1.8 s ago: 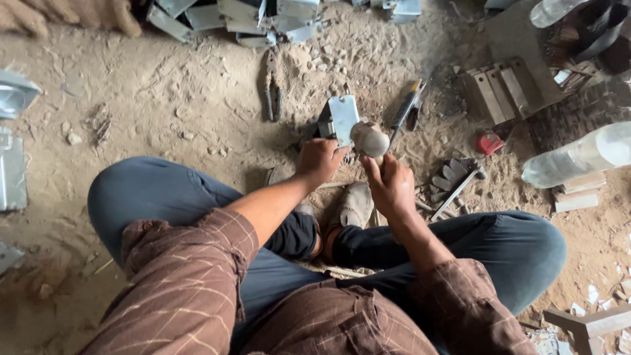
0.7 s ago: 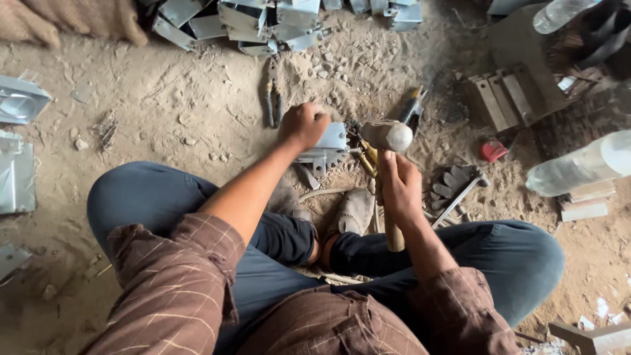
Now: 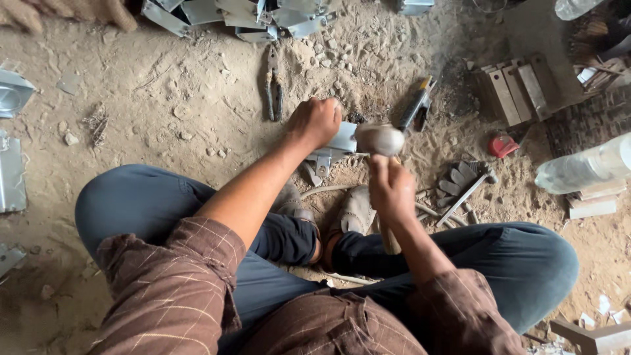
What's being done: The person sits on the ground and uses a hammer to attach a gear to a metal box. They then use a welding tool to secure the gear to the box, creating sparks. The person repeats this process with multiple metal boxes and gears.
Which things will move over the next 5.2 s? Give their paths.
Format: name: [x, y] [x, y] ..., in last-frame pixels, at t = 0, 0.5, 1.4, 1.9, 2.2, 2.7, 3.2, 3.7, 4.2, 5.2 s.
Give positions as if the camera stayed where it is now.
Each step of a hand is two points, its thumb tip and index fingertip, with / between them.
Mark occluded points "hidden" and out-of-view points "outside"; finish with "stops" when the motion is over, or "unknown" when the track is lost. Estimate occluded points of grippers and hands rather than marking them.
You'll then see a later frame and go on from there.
wooden-handled hammer: [382, 161] [389, 146] [412, 153] [388, 160] [399, 161] [358, 172] [361, 174] [351, 178] [343, 173] [341, 172]
galvanized metal box with tabs: [335, 142] [338, 147] [331, 91] [296, 112] [314, 110] [314, 114] [317, 116] [311, 122] [314, 116] [304, 116]
left hand: [337, 105]/[332, 118] [331, 112]/[328, 129] [331, 95]/[328, 91] [316, 148]/[303, 153] [327, 151]/[319, 156] [330, 155]/[321, 163] [324, 156]/[320, 162] [326, 157]/[323, 160] [325, 158]/[321, 162] [313, 161]/[308, 163]
right hand: [378, 153]/[374, 173] [383, 140]/[377, 160] [403, 138]/[386, 162] [389, 146]/[378, 169] [398, 159]/[385, 173] [353, 170]/[357, 182] [352, 167]/[352, 181] [343, 174]/[350, 186] [338, 174]/[348, 183] [329, 170]/[340, 186]

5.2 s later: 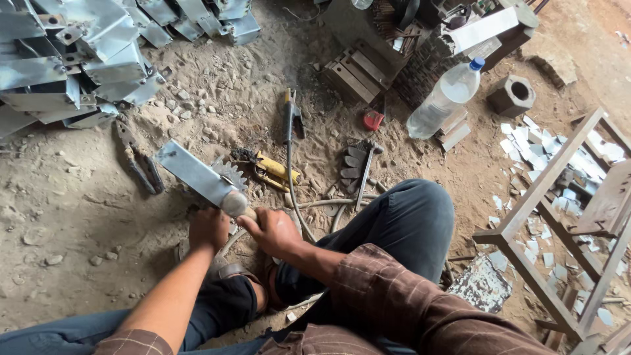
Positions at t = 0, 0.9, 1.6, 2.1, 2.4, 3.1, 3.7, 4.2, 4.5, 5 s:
wooden-handled hammer: [250, 216] [265, 249] [270, 238] stops
galvanized metal box with tabs: [197, 176] [170, 181] [196, 199] [212, 181] [235, 173] [190, 114] outside outside stops
left hand: [227, 213]/[224, 216] [188, 205]/[182, 222] [233, 241]/[216, 250] [226, 247]/[220, 245] [213, 231]/[212, 201] [223, 256]/[215, 241] [230, 245]/[221, 245] [236, 248]/[227, 246] [219, 259]/[218, 252] [203, 250]/[194, 206]
right hand: [239, 220]/[259, 228] [246, 219]/[248, 217] [232, 213]/[222, 194] [241, 206]/[234, 177] [265, 183]/[244, 198] [219, 126]/[218, 122] [71, 41]/outside [68, 44]/outside [138, 131]/[114, 96] [225, 213]/[210, 179]

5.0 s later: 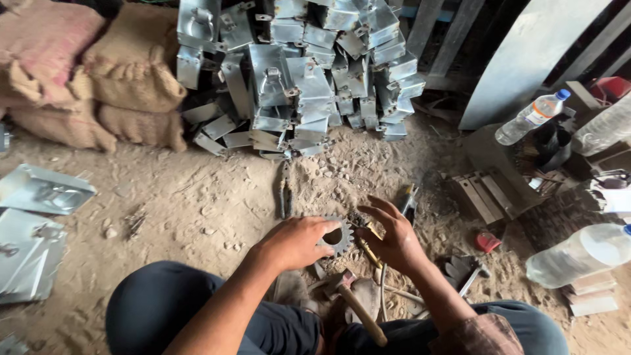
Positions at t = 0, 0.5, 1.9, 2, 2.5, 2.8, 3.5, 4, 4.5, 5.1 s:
galvanized metal box with tabs: [310, 79] [310, 79] [310, 81] [311, 83] [314, 80] [324, 77] [380, 142] [345, 194] [347, 190] [348, 196]
left hand: [333, 252]/[338, 220] [344, 274]/[346, 246] [333, 264]/[328, 245] [334, 264]/[326, 250] [330, 264]/[333, 249] [327, 267]/[336, 250] [282, 138]/[323, 149] [319, 166]/[331, 157] [321, 189]/[327, 170] [308, 185]/[315, 173]
right hand: [356, 234]/[357, 207] [358, 245]/[357, 217] [299, 111]/[334, 79] [302, 110]/[337, 82] [316, 93]/[337, 83] [347, 78]/[345, 84] [406, 180]/[414, 149] [363, 247]/[380, 195] [353, 231]/[387, 195] [368, 235]/[378, 185]

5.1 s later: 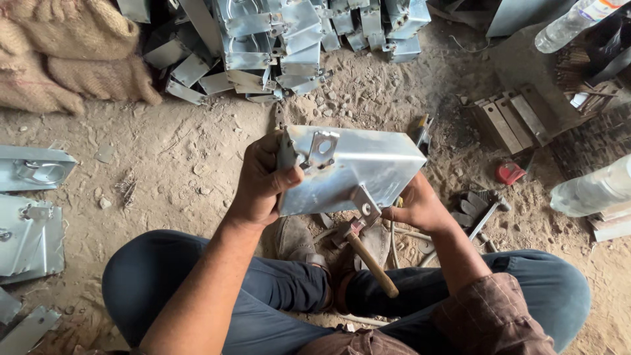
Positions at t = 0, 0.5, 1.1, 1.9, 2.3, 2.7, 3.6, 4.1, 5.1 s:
galvanized metal box with tabs: [350, 171] [348, 170] [343, 157] [355, 163] [323, 172] [311, 163] [318, 173] stops
yellow-tipped welding electrode holder: [422, 133] [422, 133] [422, 133] [422, 133] [422, 133] [422, 133] [423, 123] [449, 93] [339, 183]
left hand: [294, 175]/[303, 152] [300, 146]/[312, 141] [274, 130]/[306, 133] [304, 171]/[314, 143] [311, 145]/[307, 157] [276, 132]/[284, 146] [287, 151]/[295, 166] [314, 150]/[300, 146] [292, 134]/[289, 151]
right hand: [377, 213]/[388, 146] [392, 197]/[379, 176] [430, 192]/[391, 151] [385, 189]/[380, 164] [403, 150]/[391, 143] [424, 133]/[397, 135] [415, 150]/[435, 140] [442, 122]/[443, 126] [340, 203]/[363, 187]

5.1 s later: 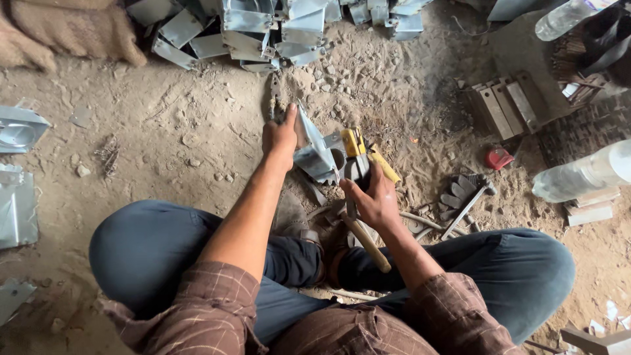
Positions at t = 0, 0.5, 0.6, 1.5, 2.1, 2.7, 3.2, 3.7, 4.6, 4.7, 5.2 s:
yellow-tipped welding electrode holder: [356, 161] [346, 162] [344, 159] [339, 156] [345, 153] [382, 144] [405, 139] [420, 154] [419, 157] [420, 158] [432, 138]
right hand: [344, 183]/[366, 167] [336, 185]/[358, 177] [335, 184]/[357, 176] [331, 184]/[356, 164] [332, 182]/[360, 163] [337, 185]/[353, 172] [392, 163]/[401, 156] [411, 169]/[421, 175] [413, 174]/[421, 172] [413, 175]/[422, 173] [417, 150]/[421, 153]

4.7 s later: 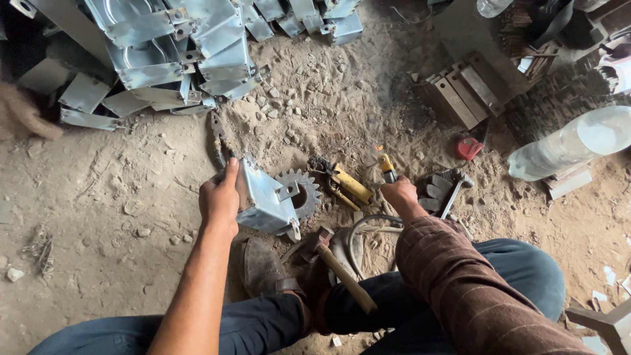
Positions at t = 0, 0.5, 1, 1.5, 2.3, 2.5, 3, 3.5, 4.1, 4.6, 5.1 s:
yellow-tipped welding electrode holder: [389, 173] [396, 153] [326, 198] [304, 205] [308, 208] [316, 204] [309, 210] [316, 215] [309, 220] [323, 202] [315, 203]
right hand: [387, 187]/[396, 181] [385, 164]/[390, 165] [315, 226]/[333, 192] [298, 235]/[324, 194] [300, 236]/[311, 210] [304, 232]/[319, 200] [301, 240]/[325, 203] [307, 245]/[324, 215] [304, 244]/[310, 222] [313, 227]/[322, 206] [307, 231]/[321, 197]

